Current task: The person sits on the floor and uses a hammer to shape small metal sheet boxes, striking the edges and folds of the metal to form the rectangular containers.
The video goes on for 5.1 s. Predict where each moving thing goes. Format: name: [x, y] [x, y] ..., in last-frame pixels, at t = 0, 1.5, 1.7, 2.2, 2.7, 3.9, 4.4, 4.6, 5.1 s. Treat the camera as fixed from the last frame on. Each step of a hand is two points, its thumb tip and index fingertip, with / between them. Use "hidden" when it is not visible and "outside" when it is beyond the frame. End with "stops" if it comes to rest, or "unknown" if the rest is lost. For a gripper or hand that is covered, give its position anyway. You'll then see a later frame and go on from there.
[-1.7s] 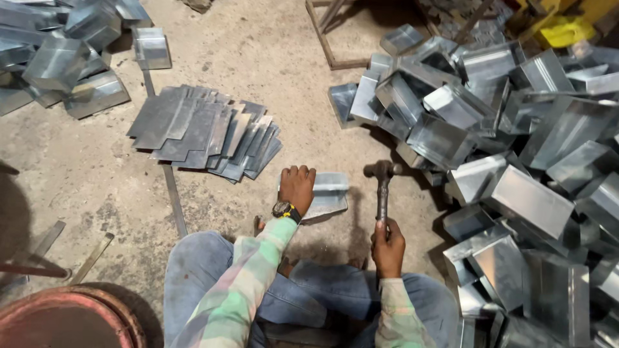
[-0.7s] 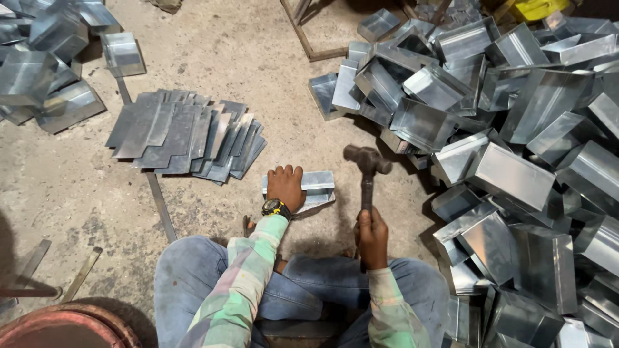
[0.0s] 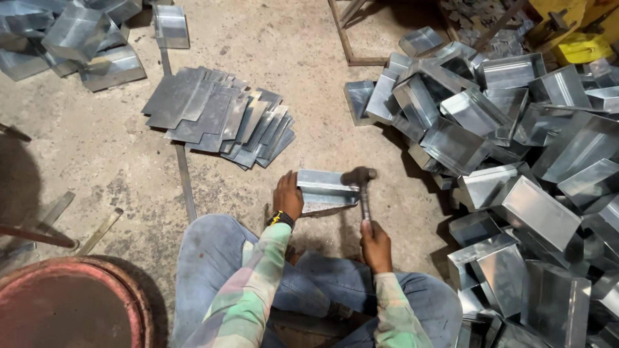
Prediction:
ball-peen hammer: [364, 195] [338, 189] [329, 194] [376, 165] [330, 196] [387, 189] [378, 187] stops
small sheet metal box: [325, 188] [340, 185] [342, 188] [343, 187] [345, 187] [316, 187] [315, 183] [317, 182] [341, 188]
left hand: [298, 189]/[293, 170] [312, 198]/[301, 175] [311, 197]/[301, 176] [312, 199]/[303, 180] [315, 199]/[303, 177] [344, 188]/[333, 172] [323, 187]/[322, 175] [325, 182]/[324, 172] [320, 195]/[315, 180]
right hand: [366, 221]/[364, 229] [342, 224]/[351, 204] [336, 225]/[342, 207] [355, 207]/[373, 178] [335, 226]/[339, 203] [384, 222]/[395, 205] [375, 222]/[384, 203] [375, 221]/[380, 204] [375, 227]/[388, 199]

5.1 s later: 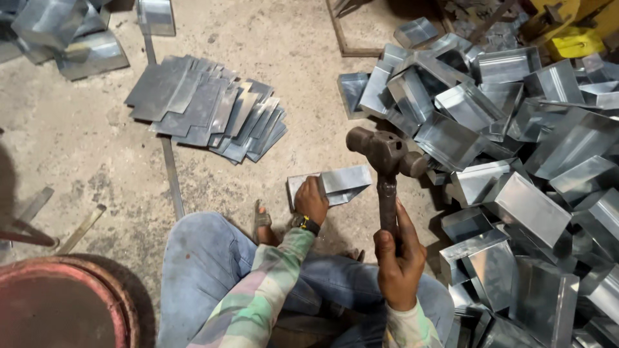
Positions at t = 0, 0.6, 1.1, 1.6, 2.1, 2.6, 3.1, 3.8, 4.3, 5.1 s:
ball-peen hammer: [387, 184] [388, 187] [391, 191] [378, 194] [392, 210] [358, 213] [351, 232] [345, 224] [349, 228] [355, 234]
small sheet metal box: [342, 185] [320, 186] [316, 182] [322, 189] [173, 44] hidden hidden hidden hidden hidden
small sheet metal box with black markings: [466, 261] [466, 261] [466, 261] [466, 261] [466, 261] [466, 261] [466, 261] [466, 261] [455, 243] [334, 199]
left hand: [321, 192]/[316, 177] [325, 188]/[326, 174] [326, 181]/[324, 172] [324, 201]/[321, 183] [144, 64]/[151, 68] [279, 173]/[273, 182] [291, 185]/[283, 182] [437, 259]/[444, 230] [423, 232]/[436, 221] [328, 188]/[319, 165]
right hand: [383, 229]/[397, 200] [384, 228]/[393, 208] [384, 228]/[387, 214] [378, 229]/[383, 216] [387, 230]/[389, 225] [356, 231]/[360, 226] [345, 249]/[352, 247] [336, 252]/[348, 247] [339, 255]/[346, 248] [360, 249]/[362, 250]

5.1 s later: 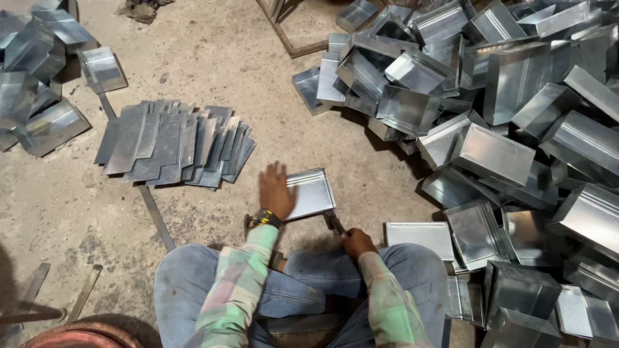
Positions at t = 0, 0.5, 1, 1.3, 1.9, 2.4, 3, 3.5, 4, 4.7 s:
ball-peen hammer: [335, 222] [356, 187] [339, 188] [341, 186] [339, 174] [349, 180] [387, 178] [339, 185] [352, 169] [377, 170]
small sheet metal box with black markings: [303, 194] [295, 173] [295, 170] [296, 173] [302, 186] [303, 184] [301, 176] [296, 167] [305, 188] [294, 180]
left hand: [295, 186]/[281, 166] [297, 168]/[277, 149] [297, 165]/[278, 147] [300, 170]/[281, 149] [307, 188]/[289, 159] [282, 172]/[279, 164] [303, 173]/[287, 147] [300, 170]/[282, 144] [305, 197]/[290, 164] [287, 174]/[292, 164]
right hand: [342, 235]/[346, 236] [356, 218]/[366, 207] [343, 216]/[351, 204] [343, 216]/[351, 205] [342, 203]/[350, 187] [352, 207]/[360, 195] [372, 220]/[383, 201] [341, 211]/[348, 198] [350, 204]/[360, 185] [369, 209]/[372, 197]

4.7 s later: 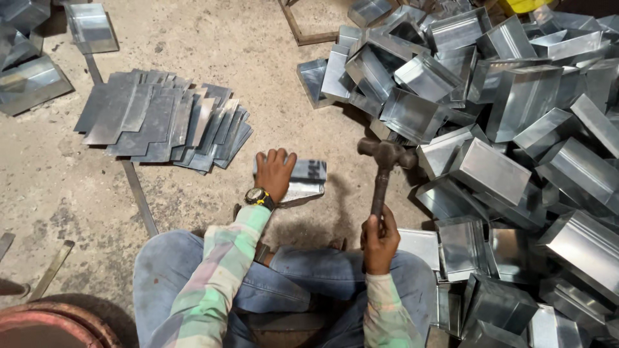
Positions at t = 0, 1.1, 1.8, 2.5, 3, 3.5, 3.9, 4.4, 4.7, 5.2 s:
ball-peen hammer: [383, 176] [340, 180] [396, 192] [304, 195] [300, 193] [279, 191] [281, 187] [324, 185] [338, 178] [352, 182]
small sheet metal box with black markings: [291, 174] [289, 177] [292, 184] [305, 178] [303, 178] [308, 177] [310, 177] [282, 190] [287, 185] [292, 184]
left hand: [286, 168]/[292, 158] [293, 183]/[285, 167] [267, 191]/[258, 168] [276, 197]/[265, 182] [273, 196]/[264, 183] [277, 197]/[264, 182] [279, 198]/[266, 182] [271, 184]/[278, 168] [283, 172]/[284, 164] [265, 184]/[270, 171]
right hand: [371, 215]/[374, 203] [347, 210]/[347, 208] [377, 232]/[372, 221] [304, 229]/[307, 226] [309, 226]/[312, 220] [296, 229]/[297, 204] [298, 223]/[297, 202] [331, 231]/[338, 210] [345, 229]/[351, 207] [357, 222]/[362, 202]

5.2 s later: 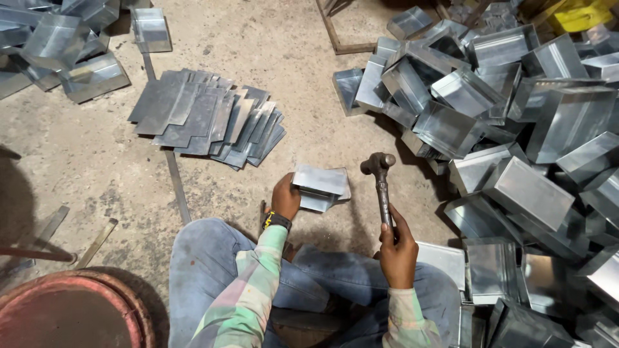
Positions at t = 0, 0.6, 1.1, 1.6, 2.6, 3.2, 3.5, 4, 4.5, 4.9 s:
ball-peen hammer: [381, 186] [362, 177] [365, 189] [363, 190] [360, 186] [330, 192] [367, 189] [389, 187] [340, 196] [366, 214]
small sheet metal box with black markings: [320, 186] [309, 179] [309, 182] [308, 183] [336, 178] [339, 176] [322, 179] [328, 185] [334, 182] [335, 185]
left hand: [294, 184]/[300, 172] [311, 175]/[311, 170] [311, 179]/[311, 173] [311, 180]/[310, 172] [317, 193]/[310, 179] [314, 190]/[305, 178] [316, 186]/[315, 171] [303, 197]/[292, 176] [306, 204]/[294, 187] [308, 202]/[295, 186]
right hand: [384, 226]/[390, 207] [368, 218]/[376, 200] [364, 224]/[366, 215] [361, 223]/[363, 217] [360, 236]/[373, 212] [341, 231]/[346, 209] [370, 233]/[381, 212] [387, 226]/[398, 209] [339, 234]/[350, 214] [347, 243]/[353, 234]

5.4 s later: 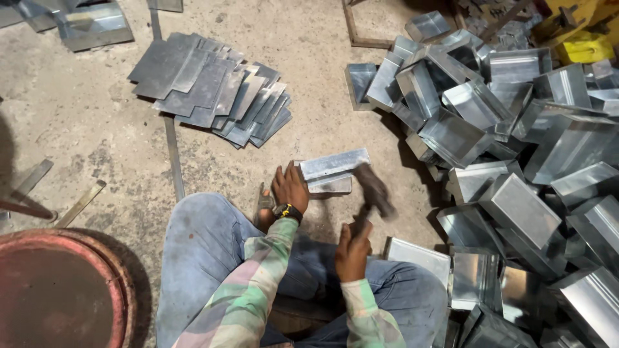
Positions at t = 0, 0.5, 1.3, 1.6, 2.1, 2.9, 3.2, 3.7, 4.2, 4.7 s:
ball-peen hammer: [368, 203] [346, 189] [395, 188] [387, 191] [352, 222] [341, 214] [344, 221] [353, 234] [355, 226] [412, 199]
small sheet metal box with black markings: [335, 167] [336, 168] [261, 89] hidden hidden hidden hidden [116, 15] stops
small sheet metal box: [419, 260] [419, 260] [419, 260] [419, 260] [419, 260] [442, 269] [423, 266] [352, 191] [321, 187] [335, 176]
left hand: [305, 182]/[293, 162] [305, 183]/[293, 162] [233, 102]/[240, 94] [178, 51]/[146, 57] [375, 208]/[377, 197] [419, 280]/[451, 254] [412, 279]/[442, 253] [333, 174]/[345, 181] [307, 178]/[281, 177] [337, 176]/[322, 148]
right hand: [345, 223]/[359, 219] [338, 220]/[351, 211] [380, 216]/[381, 216] [376, 214]/[380, 215] [340, 237]/[346, 237] [336, 266]/[342, 262] [339, 259]/[345, 254] [347, 254]/[353, 250] [346, 247]/[355, 248] [395, 233]/[405, 227]

